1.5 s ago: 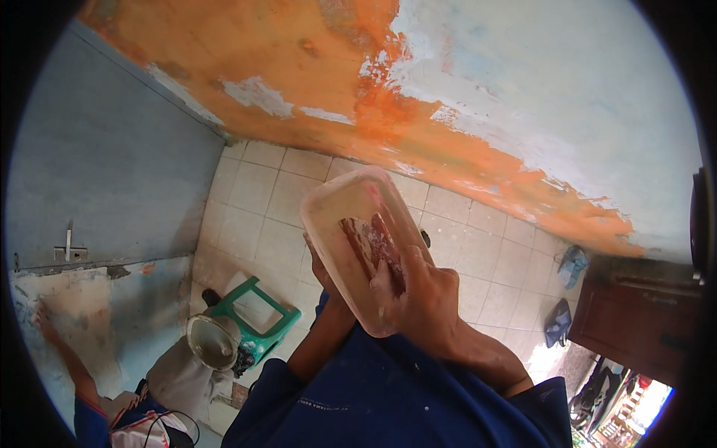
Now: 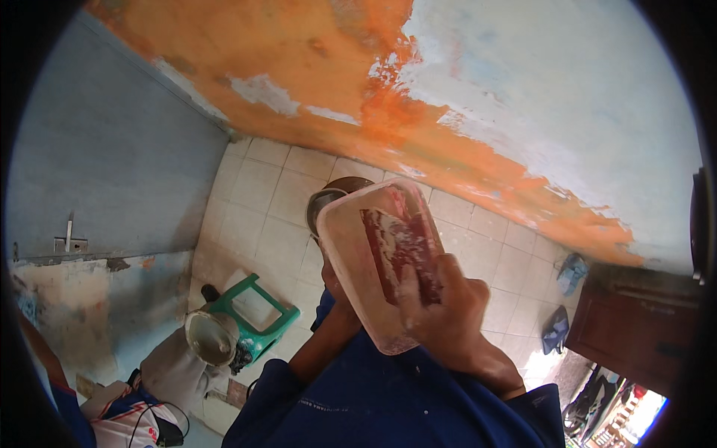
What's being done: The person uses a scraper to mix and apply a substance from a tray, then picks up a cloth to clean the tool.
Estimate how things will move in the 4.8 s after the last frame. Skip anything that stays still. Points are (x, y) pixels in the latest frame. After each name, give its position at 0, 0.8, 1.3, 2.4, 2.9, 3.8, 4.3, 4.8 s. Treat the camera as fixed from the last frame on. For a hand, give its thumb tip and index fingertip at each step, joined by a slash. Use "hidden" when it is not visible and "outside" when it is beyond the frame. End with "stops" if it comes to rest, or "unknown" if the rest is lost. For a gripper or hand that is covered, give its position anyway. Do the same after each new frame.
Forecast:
pink rectangular plastic tray: (382, 262) (394, 271) (399, 278) (401, 289) hidden hidden hidden hidden
dark red scraper: (401, 254) (413, 235) (392, 259) (396, 250) (374, 256) (403, 256) (392, 249) (379, 264)
left hand: (333, 230)/(366, 208) (344, 239)/(378, 221) (342, 245)/(374, 230) (347, 254)/(373, 237) unknown
right hand: (409, 272)/(424, 268) (417, 257)/(429, 250) (400, 290)/(408, 268) (417, 294)/(414, 257) (394, 297)/(390, 266) (427, 286)/(425, 271) (407, 277)/(404, 252) (406, 307)/(395, 276)

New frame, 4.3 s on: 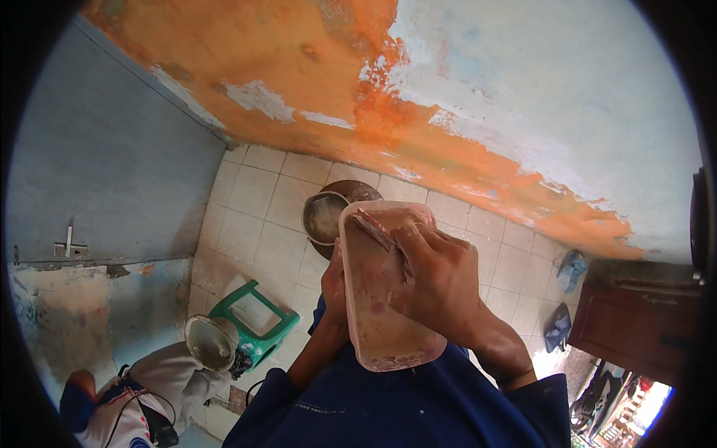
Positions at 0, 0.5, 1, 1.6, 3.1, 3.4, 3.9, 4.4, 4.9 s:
pink rectangular plastic tray: hidden hidden hidden (393, 286) (382, 258) stops
dark red scraper: (381, 237) (369, 254) (382, 268) (382, 250) (368, 267) (376, 236) (364, 239) (358, 273) (373, 267)
right hand: (397, 266)/(392, 239) (397, 296)/(385, 264) (407, 294)/(399, 272) (395, 284)/(397, 262) (384, 282)/(385, 270) (381, 278)/(388, 259) (378, 280)/(379, 260) (372, 305)/(373, 287) (391, 305)/(393, 283)

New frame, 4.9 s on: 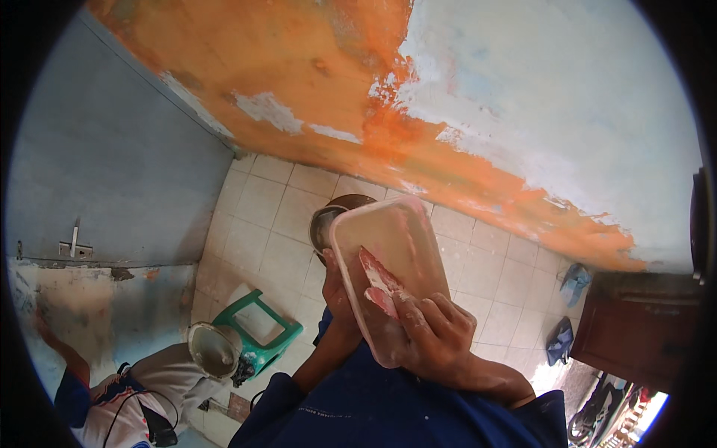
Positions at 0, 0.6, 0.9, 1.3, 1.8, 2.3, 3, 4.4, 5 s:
pink rectangular plastic tray: (391, 278) (398, 282) (391, 275) (391, 271) (383, 263) (373, 260) (368, 251) (369, 250) (375, 247)
dark red scraper: (383, 284) (378, 264) (370, 277) (383, 251) (405, 269) (400, 268) (401, 247) (396, 242) (418, 223)
left hand: (328, 255)/(363, 235) (332, 251)/(373, 234) (331, 255)/(366, 237) (336, 250)/(370, 228) (322, 245)/(362, 218) (309, 256)/(351, 223) (309, 248)/(348, 214) (317, 246)/(348, 213) (317, 235)/(343, 203)
right hand: (399, 321)/(402, 300) (390, 303)/(392, 283) (382, 308)/(385, 289) (392, 273)/(391, 256) (407, 279)/(410, 259) (403, 282)/(406, 273) (407, 260)/(414, 252) (403, 254)/(413, 254) (424, 239)/(434, 226)

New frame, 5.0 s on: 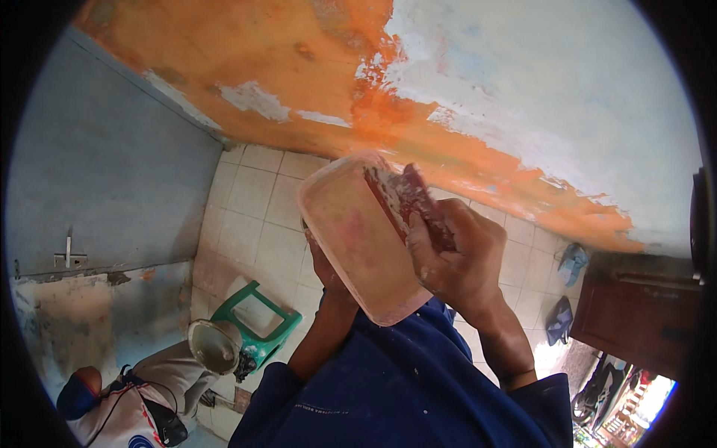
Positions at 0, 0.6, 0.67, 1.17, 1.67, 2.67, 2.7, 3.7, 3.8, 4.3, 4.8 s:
pink rectangular plastic tray: (366, 235) (377, 232) (371, 230) hidden hidden hidden hidden hidden hidden hidden (384, 227)
dark red scraper: (410, 211) (398, 227) (421, 213) (426, 220) (446, 220) (410, 261) (410, 261) (413, 267) (420, 229) (388, 271) (376, 256)
right hand: (418, 228)/(428, 213) (404, 240)/(419, 239) (425, 229)/(439, 227) (438, 233)/(456, 244) (463, 242)/(477, 242) (422, 276)/(430, 265) (421, 279)/(428, 266) (419, 274)/(421, 275) (436, 249)/(440, 249) (401, 282)/(408, 277) (385, 268)/(404, 271)

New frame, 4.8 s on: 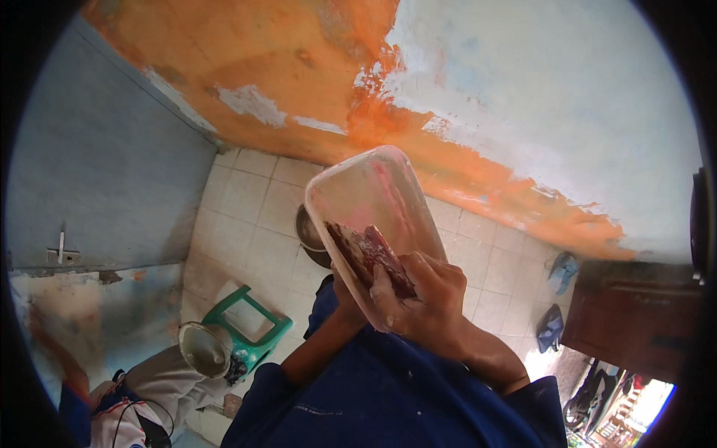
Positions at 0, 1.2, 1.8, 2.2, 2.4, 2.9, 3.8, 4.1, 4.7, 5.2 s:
pink rectangular plastic tray: (376, 233) (367, 227) (366, 225) (367, 227) (362, 227) (363, 232) (352, 232) (348, 230) (347, 235) (338, 240)
dark red scraper: (371, 260) (392, 235) (373, 242) (370, 242) (382, 233) (379, 223) (356, 235) (366, 238) (341, 232) (357, 224)
left hand: (359, 263)/(369, 240) (356, 249)/(372, 214) (333, 244)/(359, 214) (339, 245)/(356, 213) (336, 243)/(358, 212) (316, 253)/(354, 229) (306, 253)/(341, 221) (316, 255)/(343, 226) (326, 246)/(334, 221) (311, 249)/(336, 221)
right hand: (379, 272)/(397, 275) (396, 248)/(411, 245) (379, 254)/(392, 249) (382, 248)/(397, 243) (385, 246)/(399, 240) (393, 243)/(402, 243) (364, 246)/(378, 242) (374, 244)/(390, 244) (348, 249)/(366, 246) (355, 244)/(375, 248)

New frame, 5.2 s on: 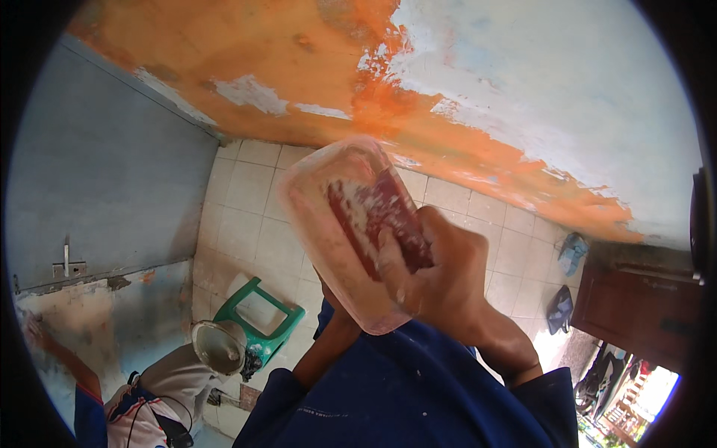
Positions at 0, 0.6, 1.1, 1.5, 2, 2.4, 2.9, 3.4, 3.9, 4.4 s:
pink rectangular plastic tray: (354, 233) (357, 233) (374, 229) (372, 232) (369, 231) (372, 233) (376, 233) (376, 236) (374, 232) (372, 232)
dark red scraper: (379, 222) (394, 217) (380, 227) (370, 221) (386, 239) (379, 244) (377, 248) (360, 229) (383, 252) (403, 228)
left hand: (326, 244)/(350, 212) (321, 250)/(351, 217) (325, 253)/(362, 217) (330, 249)/(367, 214) (339, 253)/(358, 212) (344, 258)/(360, 222) (340, 256)/(361, 223) (349, 250)/(364, 214) (369, 256)/(361, 223) (332, 259)/(358, 227)
right hand: (378, 243)/(399, 247) (397, 237)/(421, 237) (387, 241)/(403, 243) (384, 235)/(398, 231) (395, 253)/(412, 247) (390, 257)/(407, 252) (389, 261)/(409, 258) (376, 247)/(393, 246) (392, 267)/(407, 258) (405, 251)/(420, 246)

